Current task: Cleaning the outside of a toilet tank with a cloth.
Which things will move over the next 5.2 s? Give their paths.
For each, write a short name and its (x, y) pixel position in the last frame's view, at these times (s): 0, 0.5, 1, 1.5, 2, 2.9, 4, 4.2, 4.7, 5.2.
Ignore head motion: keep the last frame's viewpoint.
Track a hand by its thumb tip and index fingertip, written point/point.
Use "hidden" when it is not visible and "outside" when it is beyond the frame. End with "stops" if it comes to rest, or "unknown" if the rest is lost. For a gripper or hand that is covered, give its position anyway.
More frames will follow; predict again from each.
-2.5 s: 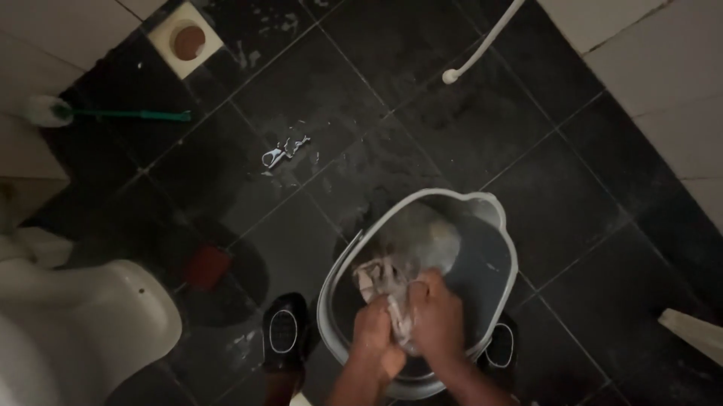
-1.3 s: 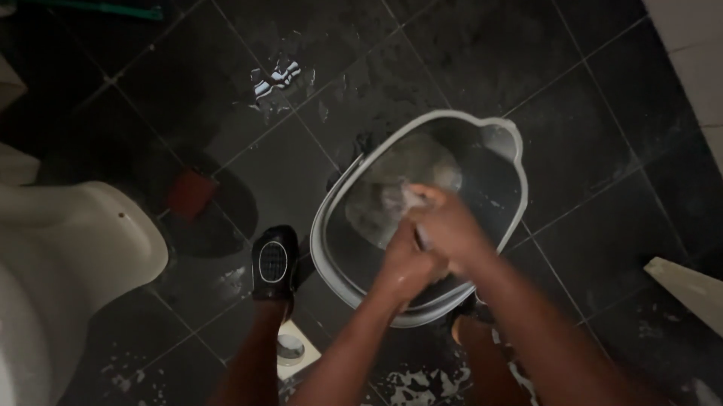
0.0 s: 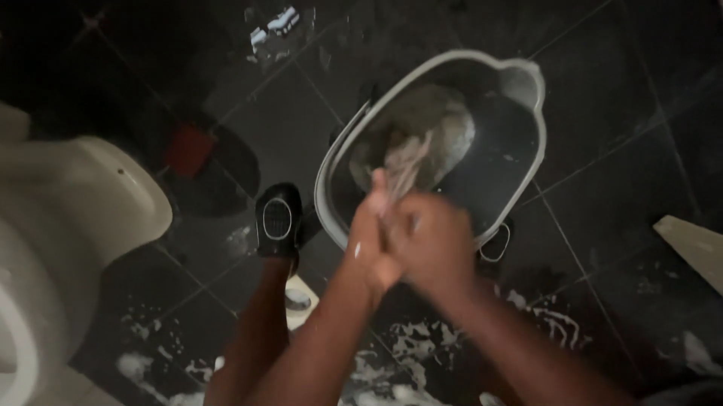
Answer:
pale patterned cloth: (404, 169) (396, 191) (369, 188) (415, 206) (421, 213) (416, 211) (409, 182) (395, 201) (382, 210) (396, 239)
left hand: (382, 177)/(416, 193) (414, 202)/(429, 205) (379, 167)/(409, 176) (398, 182)/(416, 177) (408, 199)/(433, 208) (389, 199)/(412, 195) (368, 195)/(388, 213) (388, 212)/(399, 202) (386, 200)/(411, 217) (400, 227)/(411, 235)
right hand: (383, 209)/(398, 225) (420, 175)/(422, 210) (390, 216)/(393, 204) (428, 171)/(424, 187) (396, 213)/(411, 214) (431, 183)/(432, 190) (393, 215)/(395, 224) (387, 241)/(396, 250) (358, 252)/(369, 236) (389, 192)/(402, 189)

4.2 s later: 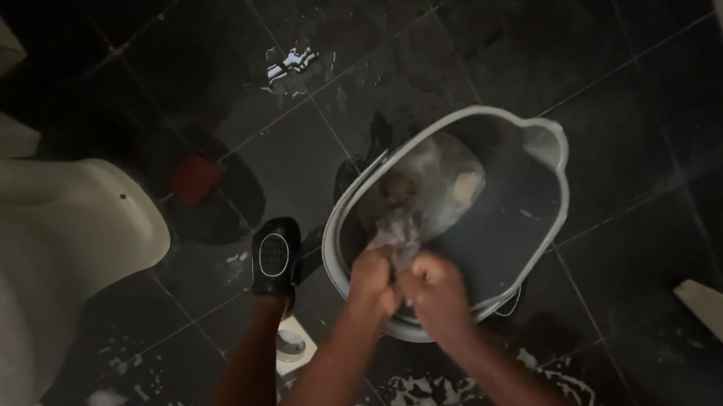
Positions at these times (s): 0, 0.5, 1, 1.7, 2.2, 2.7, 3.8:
pale patterned cloth: (399, 231) (389, 240) (402, 270) (399, 231) (407, 281) (415, 250) (397, 230)
left hand: (391, 241)/(401, 231) (391, 230)/(416, 247) (405, 257)/(415, 265) (403, 235)/(415, 249) (400, 240)/(417, 247) (386, 219)/(393, 235) (352, 220)/(379, 234)
right hand: (393, 272)/(402, 281) (368, 284)/(380, 268) (397, 223)/(409, 220) (387, 235)/(397, 237) (409, 231)/(410, 245) (451, 237)/(450, 234) (424, 191)/(428, 192)

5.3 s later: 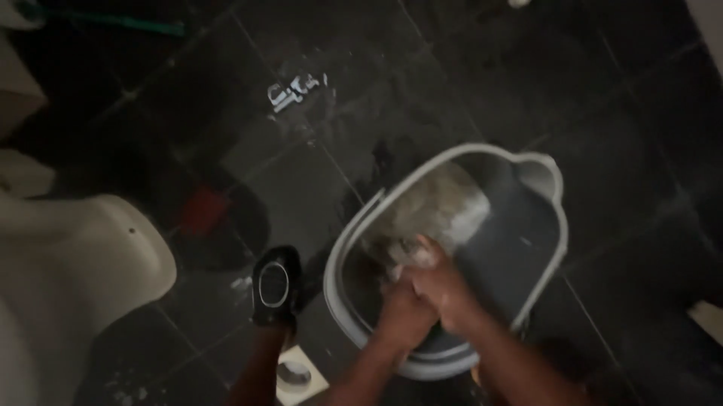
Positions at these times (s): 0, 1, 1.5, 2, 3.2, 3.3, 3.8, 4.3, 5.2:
pale patterned cloth: (407, 259) (413, 293) (428, 259) (405, 273) (402, 297) (416, 297) (431, 286) (432, 258) (422, 233)
left hand: (438, 294)/(432, 279) (395, 262)/(416, 263) (398, 271)/(413, 287) (406, 273)/(421, 274) (407, 284)/(420, 288) (400, 265)/(418, 270) (392, 245)/(413, 241) (413, 285)/(407, 256) (414, 251)/(404, 240)
right hand: (405, 267)/(416, 241) (405, 254)/(413, 267) (412, 268)/(415, 273) (408, 275)/(415, 288) (400, 291)/(402, 294) (420, 275)/(419, 293) (449, 297)/(438, 269) (468, 252)/(471, 237) (436, 224)/(448, 207)

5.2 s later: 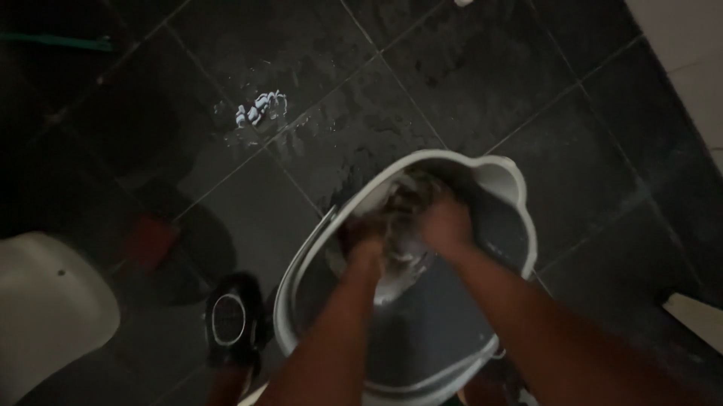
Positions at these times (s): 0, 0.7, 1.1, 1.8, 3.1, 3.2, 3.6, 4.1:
pale patterned cloth: (404, 226) hidden hidden (438, 365) (398, 367) (395, 368) outside (411, 391)
left hand: (397, 247)/(386, 237) (396, 254)/(378, 238) (411, 222)/(389, 196) outside (394, 355)/(431, 360) (388, 365)/(427, 363) (414, 387)/(442, 403) (419, 386)/(437, 383)
right hand: (419, 212)/(430, 189) (412, 204)/(425, 197) (435, 197)/(449, 191) (444, 356)/(451, 343) outside outside outside (431, 363)/(437, 354)

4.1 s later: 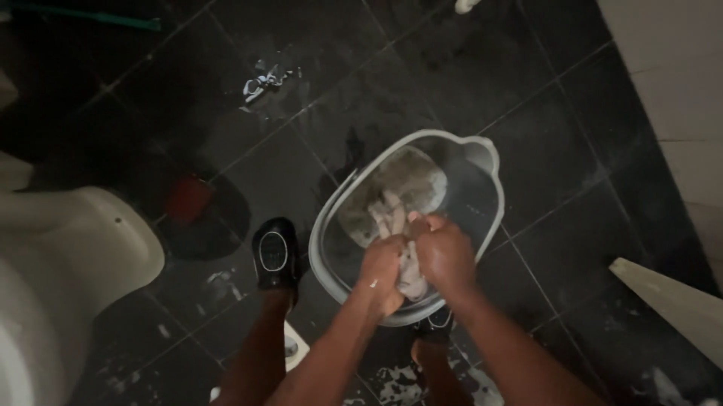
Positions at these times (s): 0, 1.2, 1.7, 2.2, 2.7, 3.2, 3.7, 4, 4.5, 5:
pale patterned cloth: (401, 242) (414, 256) (422, 234) (435, 233) (404, 240) (419, 227) (422, 250) (427, 240) (414, 222) (424, 236)
left hand: (406, 238)/(418, 239) (401, 216)/(406, 220) (407, 242)/(402, 229) (420, 244)/(402, 236) (392, 218)/(408, 236) (405, 239)/(417, 232) (401, 217)/(422, 228) (424, 263)/(406, 216) (360, 227)/(345, 193) (379, 269)/(371, 246)
right hand: (415, 217)/(418, 222) (418, 228)/(412, 221) (446, 243)/(442, 233) (438, 245)/(427, 220) (400, 227)/(400, 236) (408, 218)/(404, 233) (430, 198)/(419, 221) (434, 235)/(441, 206) (460, 231)/(461, 188) (464, 249)/(458, 242)

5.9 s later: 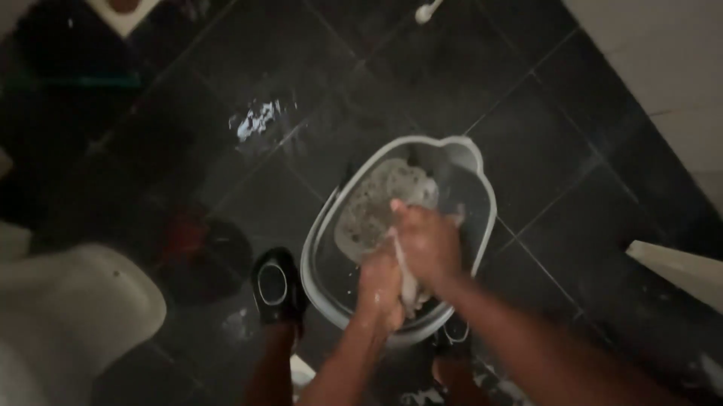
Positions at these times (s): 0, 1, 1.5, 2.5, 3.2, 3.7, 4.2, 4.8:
pale patterned cloth: (409, 273) (407, 277) (392, 223) (379, 230) (397, 262) (405, 254) (404, 241) (390, 233)
left hand: (390, 242)/(408, 245) (377, 252)/(396, 259) (358, 233)/(373, 253) (336, 232)/(364, 257) (398, 252)/(412, 252) (407, 277)/(389, 247) (396, 254)/(403, 250) (379, 233)/(405, 245)
right hand: (394, 219)/(390, 237) (414, 229)/(412, 237) (405, 205)/(428, 213) (380, 226)/(382, 207) (414, 224)/(404, 235) (401, 244)/(398, 235) (398, 257)/(424, 245) (389, 252)/(389, 248)

